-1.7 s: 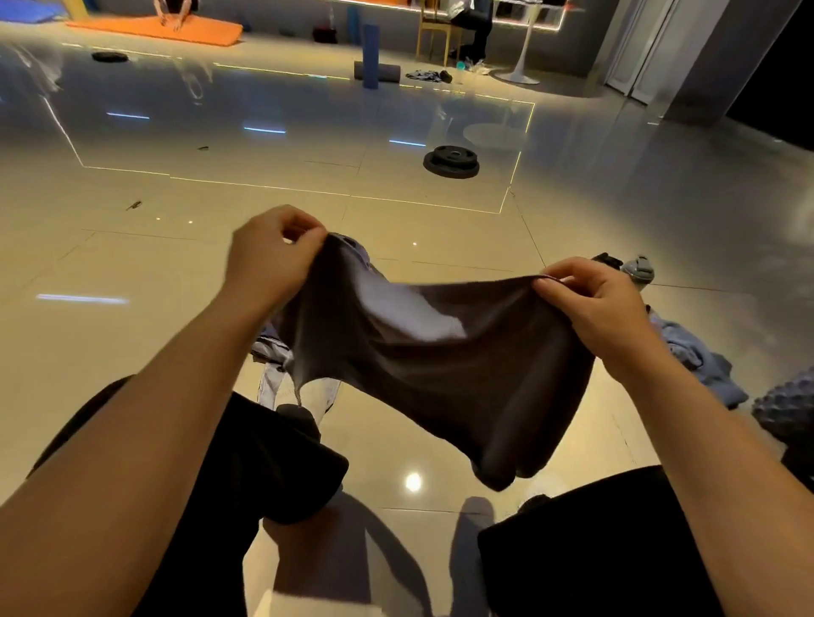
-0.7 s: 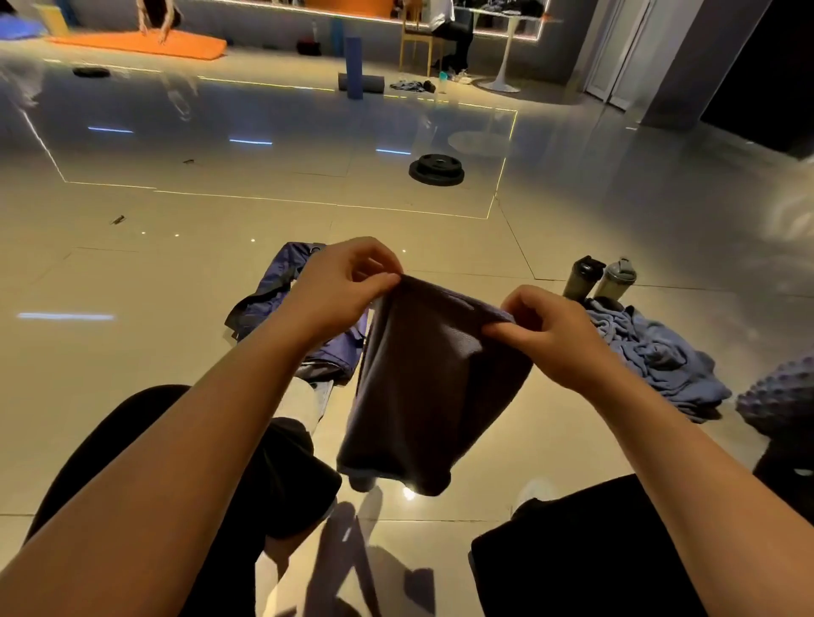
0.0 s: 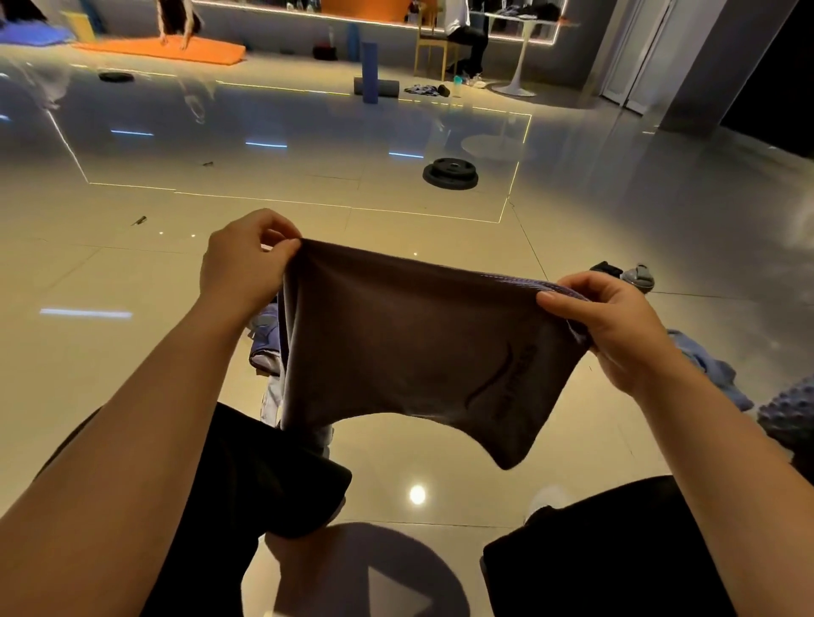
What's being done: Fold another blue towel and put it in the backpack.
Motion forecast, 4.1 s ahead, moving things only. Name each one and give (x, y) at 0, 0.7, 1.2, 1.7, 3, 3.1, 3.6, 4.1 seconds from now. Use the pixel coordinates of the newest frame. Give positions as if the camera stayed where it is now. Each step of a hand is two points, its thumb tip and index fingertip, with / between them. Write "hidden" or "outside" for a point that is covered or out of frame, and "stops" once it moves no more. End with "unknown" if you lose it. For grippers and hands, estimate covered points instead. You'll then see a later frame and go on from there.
blue Yoga Fitness towel: (426, 346) (424, 373) (466, 439) (449, 394) (396, 376) (402, 387) (436, 416) (441, 415)
left hand: (293, 235)/(298, 231) (351, 266)/(355, 261) (488, 342)/(484, 327) (441, 270)/(437, 266) (331, 234)/(331, 229) (369, 265)/(358, 243) (476, 320)/(470, 308) (467, 324)/(473, 313)
right hand: (543, 294)/(544, 290) (531, 298)/(529, 295) (481, 325)/(488, 322) (477, 360)/(479, 347) (508, 343)/(508, 344) (496, 327)/(495, 320) (494, 297)/(495, 287) (493, 312)/(480, 302)

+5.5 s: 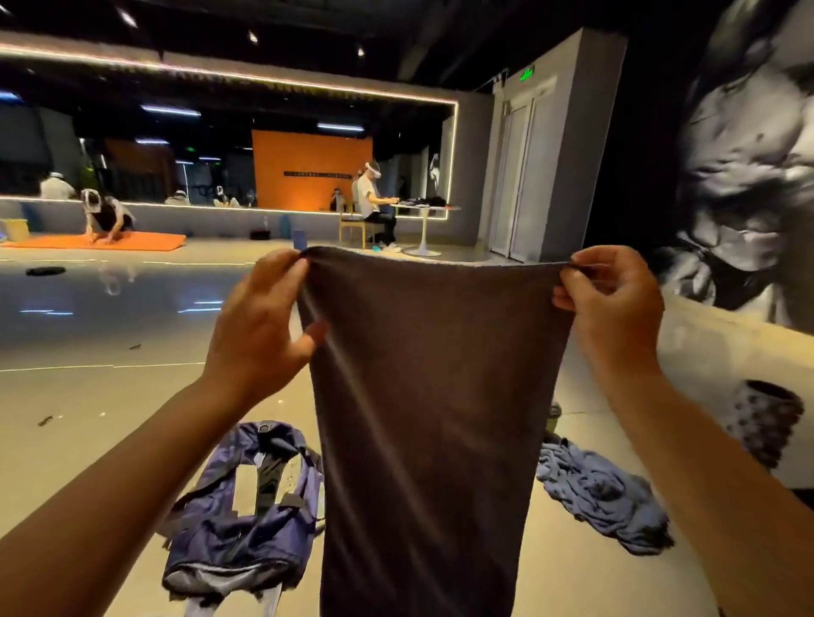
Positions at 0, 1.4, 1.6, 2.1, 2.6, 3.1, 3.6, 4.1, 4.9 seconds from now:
blue Yoga Fitness towel: (426, 452) (428, 497) (429, 530) (430, 541) (430, 573) (429, 559) (429, 550) (430, 545) (438, 473)
left hand: (319, 327)/(303, 265) (387, 467)/(386, 451) (374, 543)/(379, 536) (372, 565)/(369, 559) outside (370, 602)/(367, 605) (368, 582)/(368, 569) (369, 571)/(364, 570) (377, 431)/(377, 426)
right hand: (572, 265)/(581, 256) (477, 463)/(473, 446) (481, 544)/(474, 535) (489, 582)/(484, 572) outside outside (489, 605)/(487, 594) (495, 598)/(491, 591) (512, 439)/(509, 439)

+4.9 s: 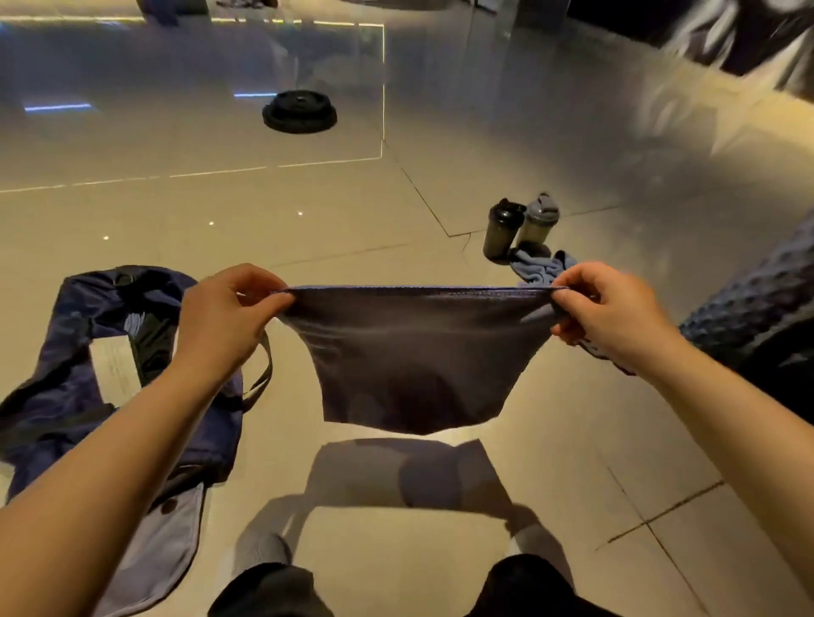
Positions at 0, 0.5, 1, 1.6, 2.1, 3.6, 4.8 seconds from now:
blue Yoga Fitness towel: (417, 356) (409, 567) (397, 426) (399, 426) (398, 429) (405, 448) (394, 448)
left hand: (289, 289)/(287, 282) (225, 381)/(234, 369) (320, 350)/(320, 354) (326, 465)/(331, 457) (317, 474)/(320, 467) (321, 437)/(324, 434) (347, 462)/(346, 432)
right hand: (557, 282)/(550, 283) (624, 397)/(615, 403) (495, 361)/(491, 365) (479, 463)/(472, 449) (481, 468)/(475, 463) (512, 439)/(501, 438) (408, 511)/(405, 425)

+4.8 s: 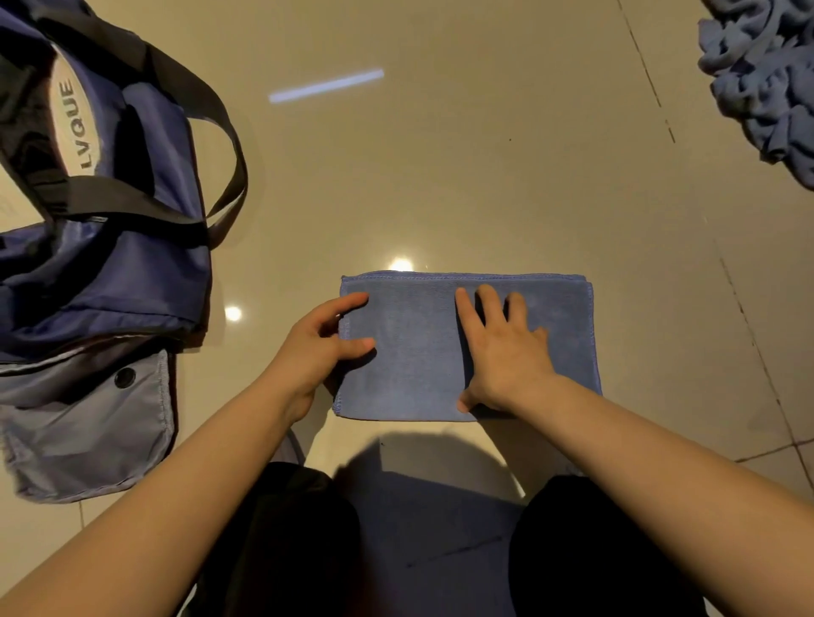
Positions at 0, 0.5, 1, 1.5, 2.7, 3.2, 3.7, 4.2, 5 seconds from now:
blue Yoga Fitness towel: (452, 346) (410, 321) (435, 319) (450, 324) (598, 324) (622, 297) stops
navy LVQUE backpack: (83, 197) (83, 197) (83, 197) (83, 197) (83, 197) (83, 197) outside outside (397, 322)
left hand: (373, 342)/(370, 296) (347, 318)/(337, 252) (416, 357)/(418, 318) (424, 377)/(426, 335) (434, 408)/(423, 335) (334, 344)/(333, 308) (61, 316)/(19, 278) (189, 276)/(159, 223) (480, 532)/(471, 413)
right hand: (459, 405)/(463, 286) (433, 351)/(445, 296) (464, 325)/(477, 320) (515, 329)/(517, 331) (584, 341)/(609, 267) (416, 313)/(404, 261) (145, 300)/(162, 243) (256, 253)/(222, 206) (524, 433)/(524, 391)

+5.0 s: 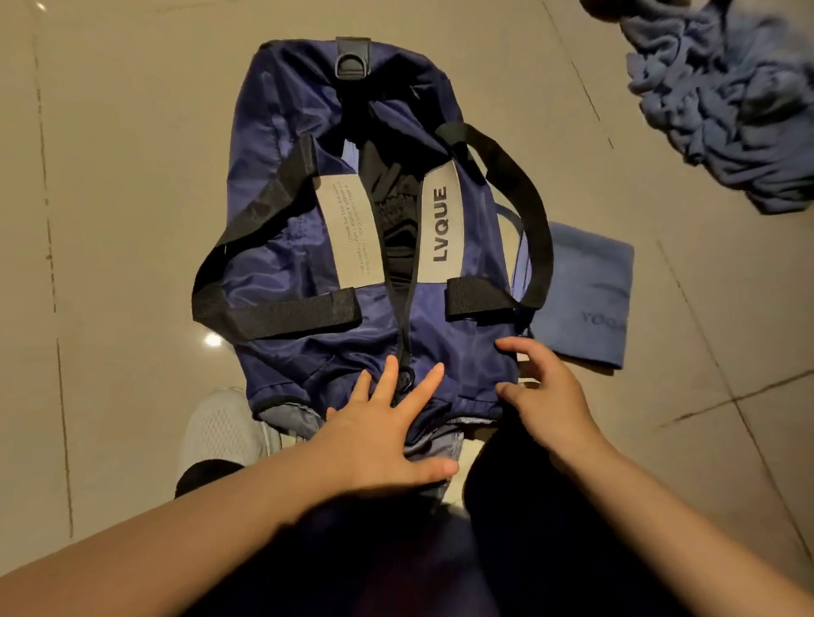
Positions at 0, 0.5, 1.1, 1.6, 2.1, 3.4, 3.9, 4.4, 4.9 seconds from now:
blue Yoga Fitness towel: (579, 293) (579, 293) (579, 293) (579, 293) (558, 323) (549, 339) (604, 283) (477, 214) (387, 239)
navy LVQUE backpack: (375, 248) (385, 247) (381, 228) (391, 238) (400, 196) (428, 203) (395, 228) (378, 244) (358, 199)
left hand: (454, 463)/(444, 362) (352, 185)/(343, 154) (330, 130)/(332, 98) (342, 153)/(329, 110) (534, 275)/(537, 262) (585, 302)/(622, 269) (379, 154)/(383, 133) (351, 179)/(326, 116) (296, 127)/(296, 53)
right hand: (493, 385)/(490, 343) (461, 243)/(463, 198) (480, 134)/(475, 83) (488, 159)/(477, 109) (582, 303)/(625, 299) (574, 302)/(608, 298) (640, 221)/(634, 197) (458, 134)/(450, 79) (398, 178)/(387, 143)

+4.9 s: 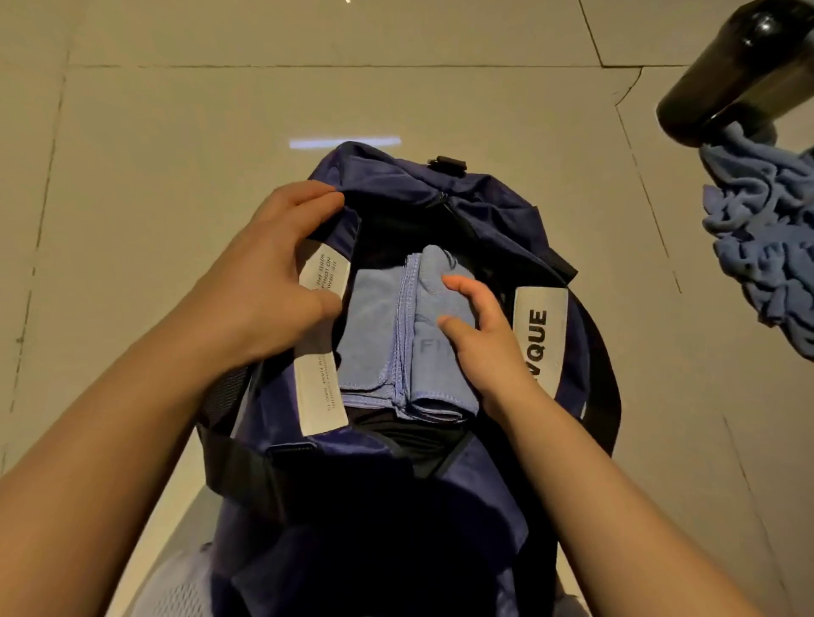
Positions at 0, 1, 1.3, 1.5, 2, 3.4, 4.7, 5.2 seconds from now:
blue Yoga Fitness towel: (410, 337) (449, 330) (445, 290) (475, 319) (463, 339) (471, 353) (427, 375) (427, 375)
navy LVQUE backpack: (394, 394) (409, 387) (398, 384) (398, 375) (408, 379) (427, 394) (399, 430) (364, 376)
left hand: (332, 296)/(348, 189) (478, 362)/(451, 256) (526, 383)/(515, 280) (534, 370)/(520, 278) (518, 354)/(509, 283) (507, 404)/(513, 331) (365, 443)/(372, 351) (352, 417)/(325, 323)
right hand: (441, 319)/(435, 281) (512, 272)/(531, 246) (540, 285)/(518, 244) (539, 284)/(515, 240) (555, 285)/(520, 242) (589, 395)/(604, 300) (453, 441)/(508, 349) (411, 379)/(441, 293)

